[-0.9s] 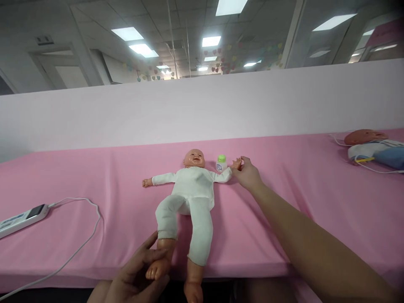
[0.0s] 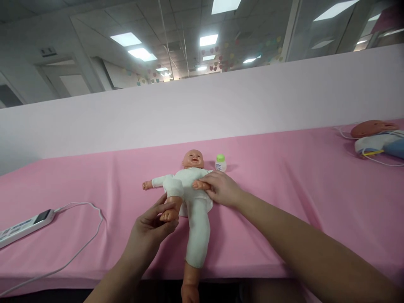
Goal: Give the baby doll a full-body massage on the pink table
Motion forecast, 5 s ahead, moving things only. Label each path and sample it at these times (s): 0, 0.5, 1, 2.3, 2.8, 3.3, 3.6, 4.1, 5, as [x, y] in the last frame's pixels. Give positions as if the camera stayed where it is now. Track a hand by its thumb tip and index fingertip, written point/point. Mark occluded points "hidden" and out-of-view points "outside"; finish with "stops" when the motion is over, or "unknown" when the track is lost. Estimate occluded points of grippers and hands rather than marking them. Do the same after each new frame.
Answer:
baby doll in white bodysuit: [192, 191] [191, 194] [192, 195] [193, 194] [181, 197] [183, 195] [184, 198] [175, 199] [177, 195]
right hand: [207, 188]/[199, 184] [233, 174]/[236, 166] [223, 168]/[229, 154] [235, 170]/[245, 160] [230, 174]/[236, 162] [201, 299]/[188, 272] outside/[194, 269] [221, 283]/[226, 244] [185, 199]/[186, 183]

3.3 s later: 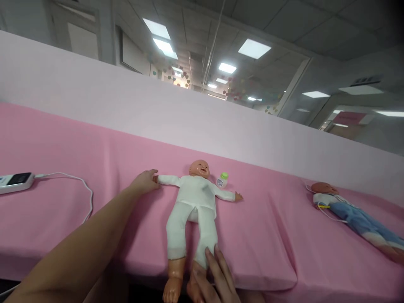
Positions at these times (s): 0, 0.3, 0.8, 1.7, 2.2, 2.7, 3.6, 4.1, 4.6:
left hand: [159, 185]/[157, 170] [155, 183]/[150, 180] [164, 172]/[162, 173] [193, 188]/[199, 182] [174, 166]/[175, 172] [181, 170]/[178, 171] [194, 186]/[196, 177] [171, 168]/[172, 171] [174, 168]/[174, 171]
right hand: outside/[197, 272] outside/[205, 269] [232, 283]/[235, 252] [202, 203]/[205, 189] [217, 253]/[223, 231] [206, 295]/[209, 266] [210, 214]/[214, 199] [223, 281]/[227, 255] [227, 290]/[227, 269]

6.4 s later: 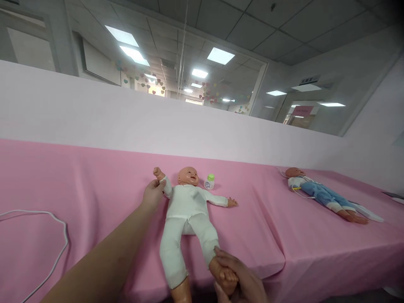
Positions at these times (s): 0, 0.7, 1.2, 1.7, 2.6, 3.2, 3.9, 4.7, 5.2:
left hand: [166, 181]/[165, 184] [180, 196]/[182, 190] [164, 182]/[162, 187] [165, 183]/[163, 189] [181, 196]/[182, 187] [161, 180]/[158, 187] [171, 186]/[169, 189] [181, 194]/[184, 187] [159, 182]/[161, 183]
right hand: [224, 277]/[220, 255] [201, 225]/[200, 211] [218, 284]/[216, 264] [216, 295]/[212, 273] [199, 225]/[199, 210] [218, 275]/[218, 250] [215, 253]/[215, 235] [203, 218]/[205, 204] unknown

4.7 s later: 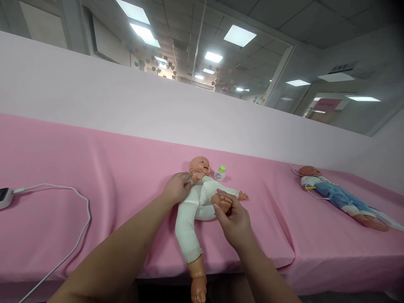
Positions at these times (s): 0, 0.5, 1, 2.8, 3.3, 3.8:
left hand: [193, 182]/[195, 175] [170, 169]/[172, 170] [182, 171]/[181, 171] unknown

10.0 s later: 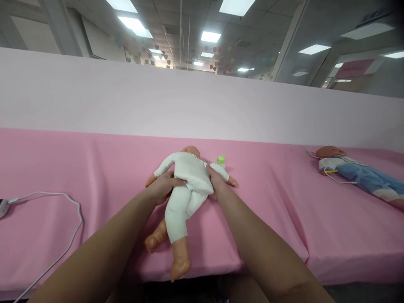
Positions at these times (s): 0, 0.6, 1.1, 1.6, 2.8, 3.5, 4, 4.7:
baby doll in white bodysuit: [191, 179] [188, 172] [188, 175] [187, 176] [186, 189] stops
left hand: [188, 180]/[188, 173] [183, 170]/[187, 170] unknown
right hand: [205, 163]/[195, 169] [197, 180]/[193, 172] [200, 184]/[195, 169] [197, 178]/[201, 167] [204, 174]/[208, 179] [199, 180]/[203, 181] [198, 181]/[202, 181] [197, 182]/[197, 182]

